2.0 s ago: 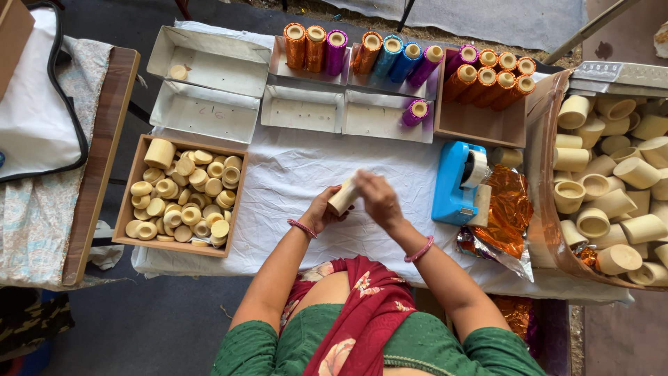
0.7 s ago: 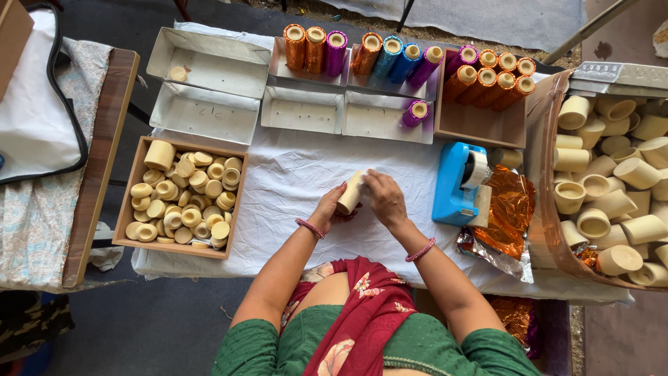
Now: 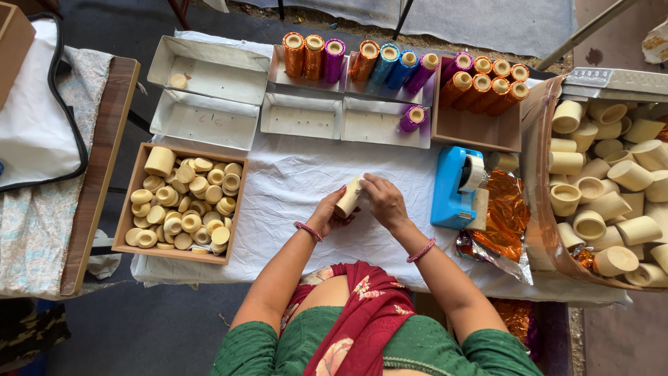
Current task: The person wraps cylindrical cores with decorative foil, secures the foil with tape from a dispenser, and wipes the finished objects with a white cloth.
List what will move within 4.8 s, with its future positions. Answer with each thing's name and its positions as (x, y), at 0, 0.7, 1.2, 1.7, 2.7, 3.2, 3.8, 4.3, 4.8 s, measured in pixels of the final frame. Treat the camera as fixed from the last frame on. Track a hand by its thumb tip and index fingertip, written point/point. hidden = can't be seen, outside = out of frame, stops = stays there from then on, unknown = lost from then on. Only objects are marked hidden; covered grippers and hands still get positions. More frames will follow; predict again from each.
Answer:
small white wiping cloth: (360, 186) (357, 188) (345, 196) (353, 191) (361, 185) (338, 201) (339, 202) (357, 190) (348, 197)
right hand: (362, 194)/(357, 183) (359, 193)/(355, 188) (352, 199)/(348, 193) (360, 199)/(352, 191) (363, 187)/(363, 178) (349, 209)/(341, 205) (351, 209)/(342, 203) (362, 198)/(358, 190) (357, 203)/(347, 196)

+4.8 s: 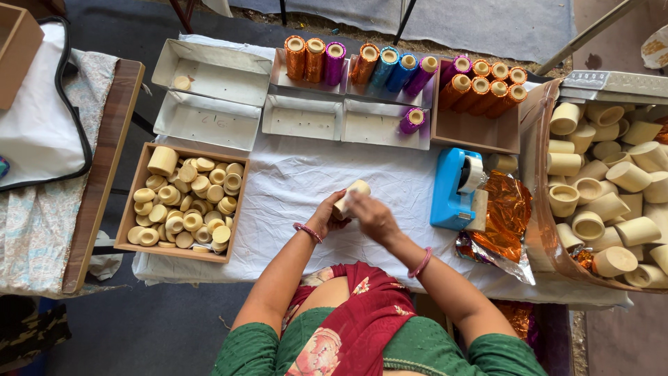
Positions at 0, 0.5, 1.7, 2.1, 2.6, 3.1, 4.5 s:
small white wiping cloth: (349, 200) (349, 197) (350, 194) (344, 203) (363, 169) (345, 203) (346, 201)
left hand: (343, 189)/(351, 202) (340, 190)/(349, 207) (338, 191)/(347, 196) (338, 182)/(351, 188) (340, 180)/(352, 181) stops
right hand: (358, 206)/(348, 199) (356, 205)/(347, 196) (356, 202)/(348, 195) (350, 219)/(339, 214) (370, 184)/(364, 176) (342, 222)/(330, 216) (349, 217)/(339, 211)

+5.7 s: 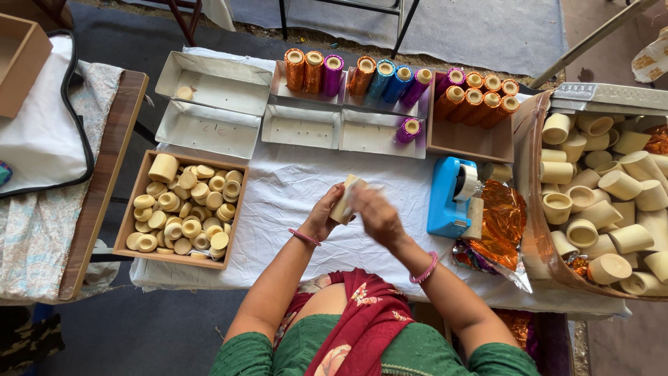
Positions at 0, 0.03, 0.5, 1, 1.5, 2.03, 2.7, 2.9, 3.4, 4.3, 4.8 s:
small white wiping cloth: (357, 191) (345, 202) (357, 199) (360, 192) (342, 211) (351, 200) (347, 201) (362, 179) (338, 211) (363, 183) (344, 210)
right hand: (361, 201)/(351, 194) (356, 210)/(346, 204) (358, 210)/(346, 204) (363, 201)/(357, 194) (349, 216)/(341, 212) (356, 210)/(345, 202) (353, 208)/(342, 204) (366, 195)/(359, 186) (336, 231)/(329, 223) (367, 194)/(360, 185) (347, 228)/(338, 222)

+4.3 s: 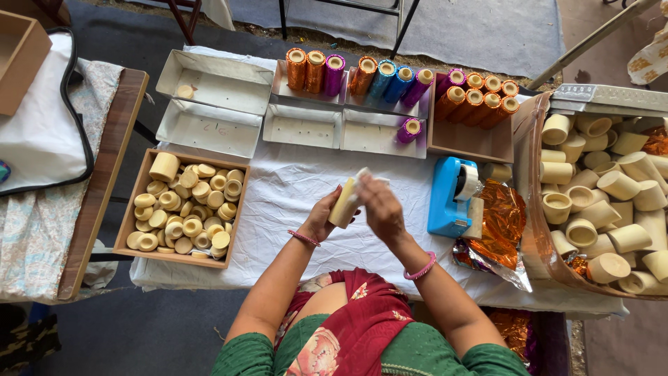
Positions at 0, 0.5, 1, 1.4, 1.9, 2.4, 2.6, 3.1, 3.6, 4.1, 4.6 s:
cream cylindrical container: (345, 203) (350, 198) (345, 205) (346, 202) (339, 199) (339, 196) (341, 199) (340, 198) (343, 197) (343, 195) (336, 186)
small white wiping cloth: (362, 183) (343, 210) (361, 186) (351, 208) (354, 207) (353, 193) (356, 187) (347, 197) (359, 197) (357, 189) (354, 201)
left hand: (338, 187)/(353, 193) (338, 187)/(355, 191) (338, 190)/(351, 191) (336, 185)/(353, 192) (342, 216)/(343, 192) (344, 202)/(343, 186) (345, 205)/(345, 186) (347, 211)/(348, 190) (346, 203)/(348, 186) (344, 203)/(348, 185) (340, 203)/(331, 177)
right hand: (366, 194)/(359, 185) (346, 228)/(337, 222) (366, 199)/(362, 189) (352, 214)/(344, 208) (357, 212)/(353, 203) (352, 202)/(349, 198) (357, 199)/(354, 188) (352, 206)/(344, 202) (356, 208)/(350, 202) (363, 199)/(356, 190) (355, 208)/(351, 203)

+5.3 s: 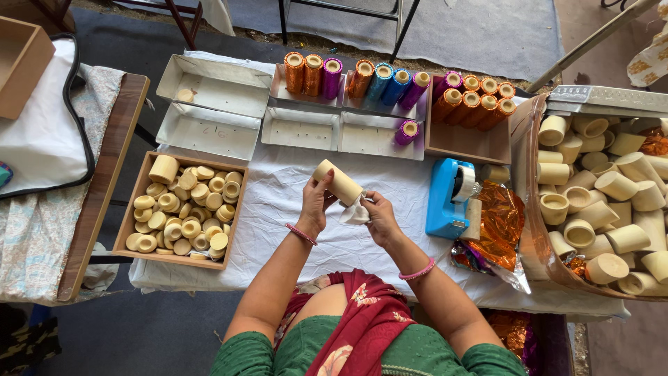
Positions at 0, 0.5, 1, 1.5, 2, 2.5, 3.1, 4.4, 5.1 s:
small white wiping cloth: (355, 213) (358, 213) (360, 213) (359, 213) (362, 214) (359, 217) (367, 205) (369, 207) (352, 198)
left hand: (329, 171)/(330, 171) (332, 172)/(335, 171) (335, 177)/(325, 170) (334, 176)/(328, 169) (342, 180)/(330, 165) (343, 180)/(333, 165) (344, 183)/(333, 174) (338, 175)/(330, 168) (355, 206)/(357, 183)

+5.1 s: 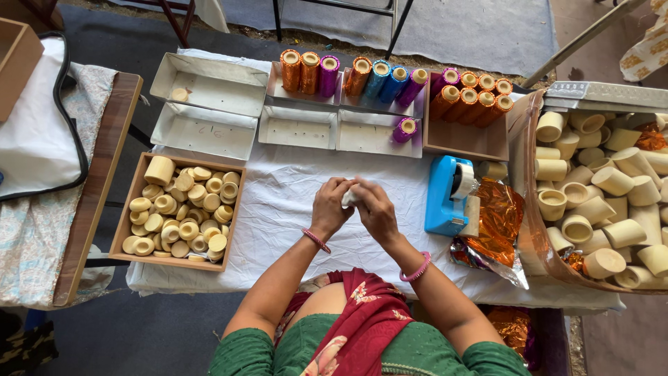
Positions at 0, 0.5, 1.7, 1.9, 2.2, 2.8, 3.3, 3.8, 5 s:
small white wiping cloth: (351, 196) (345, 206) (345, 200) (346, 200) (344, 201) (347, 204) (362, 186) (350, 192) (346, 193)
right hand: (355, 198)/(354, 188) (352, 212)/(347, 206) (351, 211)/(345, 208) (352, 209)/(347, 206) (348, 217)/(344, 210) (351, 217)/(352, 211) (365, 200)/(358, 192) (356, 204)/(352, 197) (353, 210)/(346, 205)

